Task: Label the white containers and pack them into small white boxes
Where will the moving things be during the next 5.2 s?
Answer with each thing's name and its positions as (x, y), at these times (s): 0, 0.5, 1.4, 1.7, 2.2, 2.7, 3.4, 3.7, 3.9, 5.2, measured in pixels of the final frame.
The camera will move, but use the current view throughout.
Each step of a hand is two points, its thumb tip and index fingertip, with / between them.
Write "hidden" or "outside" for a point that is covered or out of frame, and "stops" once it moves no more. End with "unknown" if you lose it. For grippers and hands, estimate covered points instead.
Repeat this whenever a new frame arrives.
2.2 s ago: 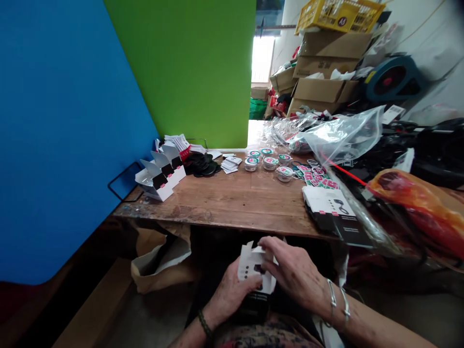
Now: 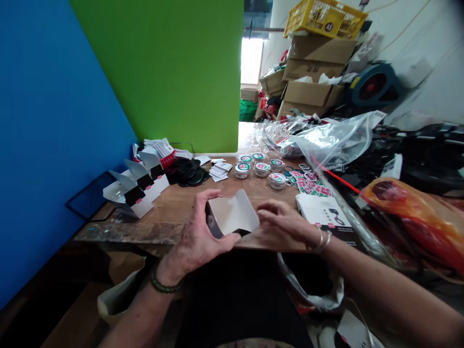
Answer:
small white and black box: (231, 217) (225, 219) (236, 232) (229, 227) (105, 215) (118, 206) stops
small white and black box: (326, 219) (326, 219) (326, 219) (326, 219) (326, 219) (325, 220) (259, 227) (261, 212) (271, 194) (249, 331)
round labeled white container: (277, 180) (274, 181) (240, 223) hidden hidden hidden hidden hidden hidden hidden
left hand: (239, 232)/(222, 192) (223, 236)/(222, 200) (234, 255)/(231, 209) (239, 244)/(228, 209) (126, 214)/(80, 216) (149, 226)/(118, 225) (255, 221)/(253, 211) (250, 200)/(244, 189) (254, 190)/(252, 178) (231, 293)/(235, 279)
right hand: (259, 210)/(257, 210) (275, 190)/(277, 179) (249, 239)/(235, 215) (230, 241)/(224, 200) unknown

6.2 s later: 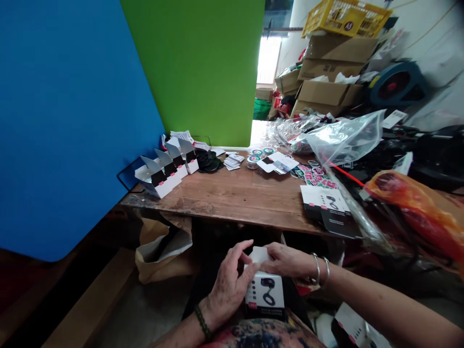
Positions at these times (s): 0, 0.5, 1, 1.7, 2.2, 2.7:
small white and black box: (264, 288) (262, 289) (259, 269) (228, 175) (221, 190) (225, 188)
small white and black box: (278, 163) (278, 163) (278, 163) (278, 163) (277, 159) (323, 178)
left hand: (256, 263)/(258, 254) (257, 267)/(254, 263) (259, 279)/(251, 251) (225, 184)/(214, 161) (221, 203)/(220, 176) (224, 198)/(222, 180)
right hand: (261, 269)/(264, 269) (264, 266)/(267, 273) (263, 255)/(263, 257) (232, 184)/(232, 191) (272, 165)/(266, 156) (303, 188)/(296, 181)

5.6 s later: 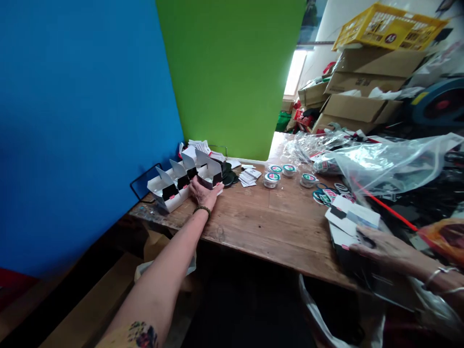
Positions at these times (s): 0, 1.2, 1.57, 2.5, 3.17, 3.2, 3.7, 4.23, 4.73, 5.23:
small white and black box: hidden (287, 240) (255, 279) (264, 298) (275, 326) (276, 330) outside outside outside (251, 342)
small white and black box: hidden hidden hidden hidden hidden hidden hidden (272, 308) (289, 315) (372, 254)
left hand: (220, 186)/(195, 177) (272, 220)/(279, 220) (257, 262)/(262, 250) (247, 268)/(246, 246) (256, 308)/(259, 278) (258, 312)/(259, 278) (266, 338)/(261, 290) (228, 306)/(238, 287) (245, 318)/(245, 275) (244, 309)/(249, 279)

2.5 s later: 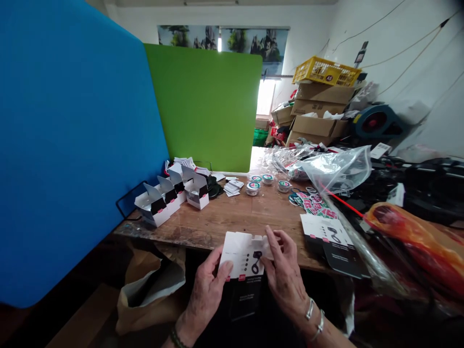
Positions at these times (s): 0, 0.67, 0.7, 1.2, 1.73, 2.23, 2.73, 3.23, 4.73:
small white and black box: (244, 269) (255, 295) (257, 299) (248, 311) (231, 319) (244, 318) (241, 311) (230, 324) (237, 333)
small white and black box: hidden hidden hidden hidden (261, 302) (276, 305) (333, 238) stops
left hand: (234, 260)/(233, 244) (244, 298)/(246, 273) (246, 301)/(246, 272) (253, 318)/(249, 282) (219, 299)/(228, 285) (235, 305)/(234, 273) (233, 300)/(238, 277) (227, 303)/(232, 294) (232, 316)/(234, 309)
right hand: (269, 256)/(266, 231) (270, 289)/(272, 299) (270, 292)/(273, 301) (267, 302)/(261, 295) (260, 304)/(249, 276) (270, 288)/(271, 292) (331, 212)/(334, 203) (245, 316)/(235, 311) (245, 313)/(244, 315)

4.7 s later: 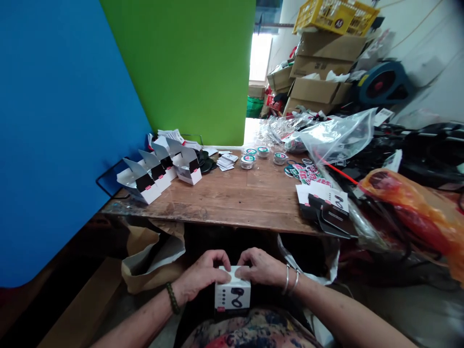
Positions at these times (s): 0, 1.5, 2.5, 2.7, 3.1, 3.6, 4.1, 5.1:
small white and black box: (233, 290) (242, 198) (233, 196) (238, 195) (243, 209) (202, 190) (180, 171) (182, 174)
small white and black box: (328, 206) (328, 206) (328, 206) (328, 206) (328, 206) (328, 206) (325, 208) (343, 202)
round labeled white container: (280, 158) (280, 158) (275, 162) (265, 178) (245, 202) hidden hidden hidden
left hand: (228, 278)/(229, 272) (236, 230)/(221, 175) (233, 204)/(231, 180) (238, 205)/(235, 179) (242, 226)/(238, 190) (211, 201)/(190, 181) (196, 181)/(168, 173) (249, 210)/(247, 208)
right hand: (240, 274)/(239, 275) (260, 188)/(244, 197) (278, 169)/(275, 158) (267, 186)/(263, 173) (253, 219)/(242, 197) (258, 204)/(247, 177) (321, 228)/(315, 204) (335, 196)/(333, 196)

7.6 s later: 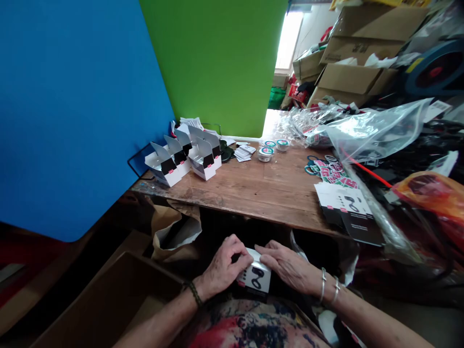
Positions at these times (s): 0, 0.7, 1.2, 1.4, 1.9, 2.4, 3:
small white and black box: (254, 272) (256, 265) (258, 167) (248, 169) (246, 180) (265, 178) (263, 194)
round labeled white container: (282, 145) (282, 145) (282, 145) (282, 145) (280, 144) (280, 180) (263, 192)
left hand: (251, 257)/(249, 263) (252, 279)/(248, 245) (265, 197)/(238, 154) (240, 194)/(242, 162) (233, 205)/(237, 177) (256, 195)/(256, 171) (260, 213)/(257, 181)
right hand: (261, 257)/(258, 267) (262, 256)/(261, 256) (271, 180)/(256, 195) (276, 162)/(275, 156) (284, 150)/(277, 140) (283, 188)/(276, 172) (272, 212)/(258, 178)

